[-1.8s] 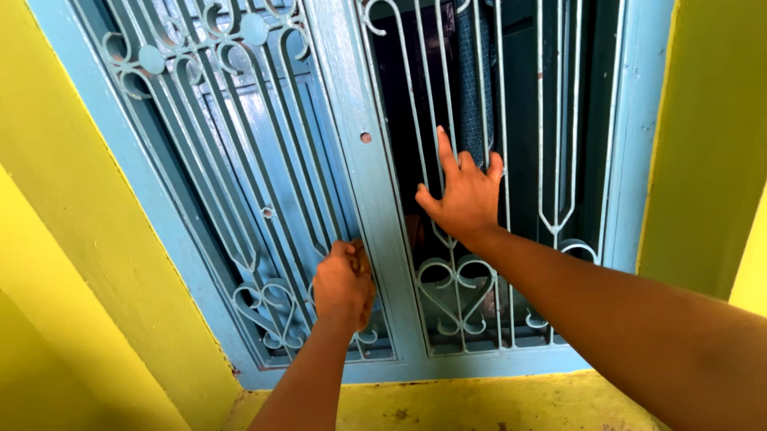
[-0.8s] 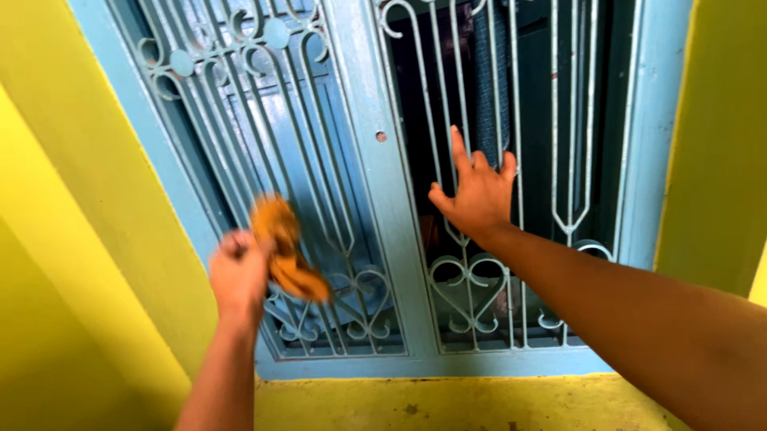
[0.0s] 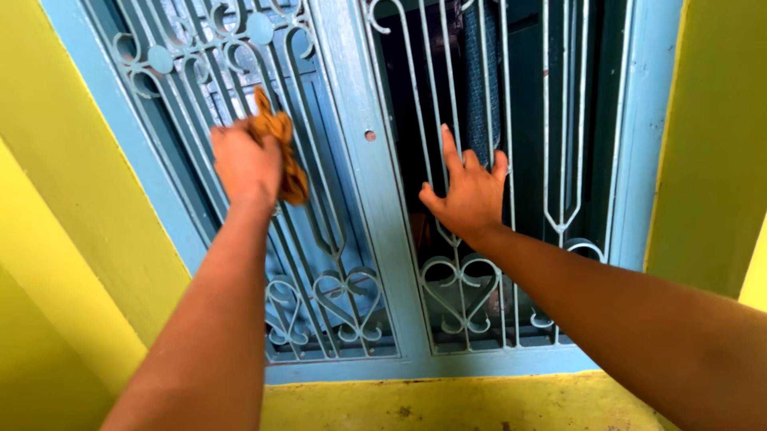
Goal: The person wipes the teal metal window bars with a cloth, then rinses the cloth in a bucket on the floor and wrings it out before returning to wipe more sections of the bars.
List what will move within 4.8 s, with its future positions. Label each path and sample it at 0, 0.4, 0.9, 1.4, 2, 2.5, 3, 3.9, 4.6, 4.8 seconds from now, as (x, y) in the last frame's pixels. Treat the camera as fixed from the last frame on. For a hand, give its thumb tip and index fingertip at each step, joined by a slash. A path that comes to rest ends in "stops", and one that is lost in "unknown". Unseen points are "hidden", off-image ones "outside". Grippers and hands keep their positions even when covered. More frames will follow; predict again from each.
orange cloth: (279, 144) (268, 118) (324, 288) (257, 222) (253, 172) (226, 103) (286, 294) (180, 134) (252, 367) (274, 358)
left hand: (265, 134)/(252, 118) (254, 114)/(241, 90) (327, 286)/(311, 264) (239, 232)/(225, 214) (238, 157)/(232, 146) (206, 97)/(188, 80) (293, 305)/(282, 274) (152, 131)/(142, 116) (244, 346)/(236, 353) (260, 342)/(250, 346)

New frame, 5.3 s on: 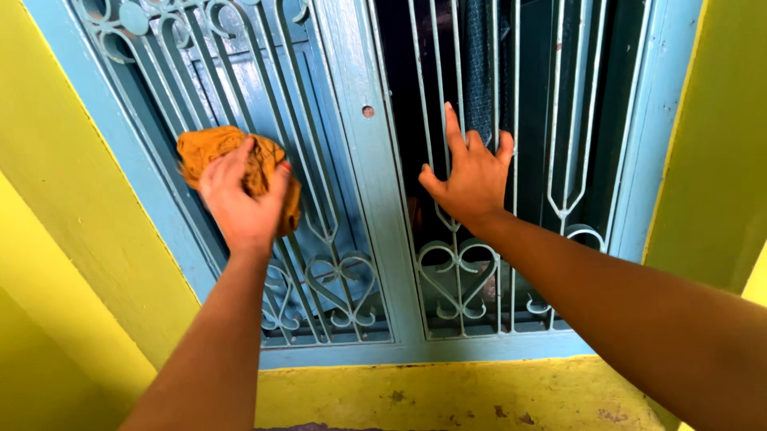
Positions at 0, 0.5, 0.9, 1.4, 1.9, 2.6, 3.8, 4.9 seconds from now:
orange cloth: (237, 170) (273, 251) (269, 258) (373, 320) (416, 222) (442, 59) outside (426, 52)
left hand: (282, 172)/(250, 146) (310, 251)/(289, 232) (312, 280)/(300, 252) (377, 308)/(361, 296) (405, 179)/(420, 183) (323, 105)/(252, 81) (318, 123)/(307, 137) (309, 122)/(297, 137)
right hand: (425, 169)/(452, 106) (424, 166)/(453, 105) (423, 165)/(452, 104) (424, 163)/(453, 101) (405, 266)/(434, 189) (414, 87)/(397, 7) outside (413, 77)/(370, 25)

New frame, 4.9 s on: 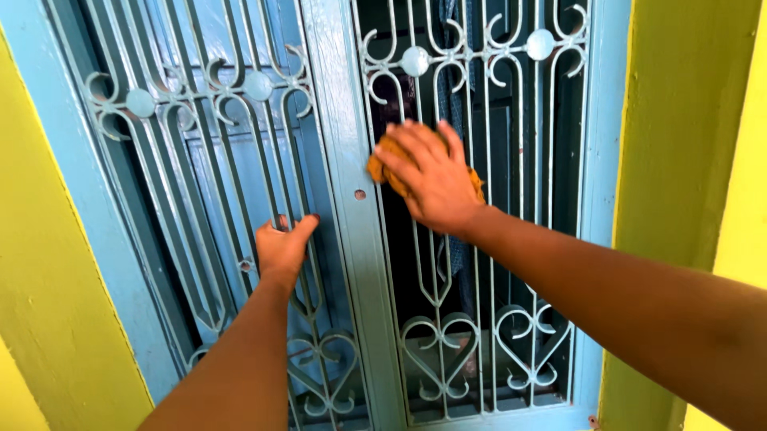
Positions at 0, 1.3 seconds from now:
right hand: (408, 187)/(378, 149) (410, 194)/(393, 152)

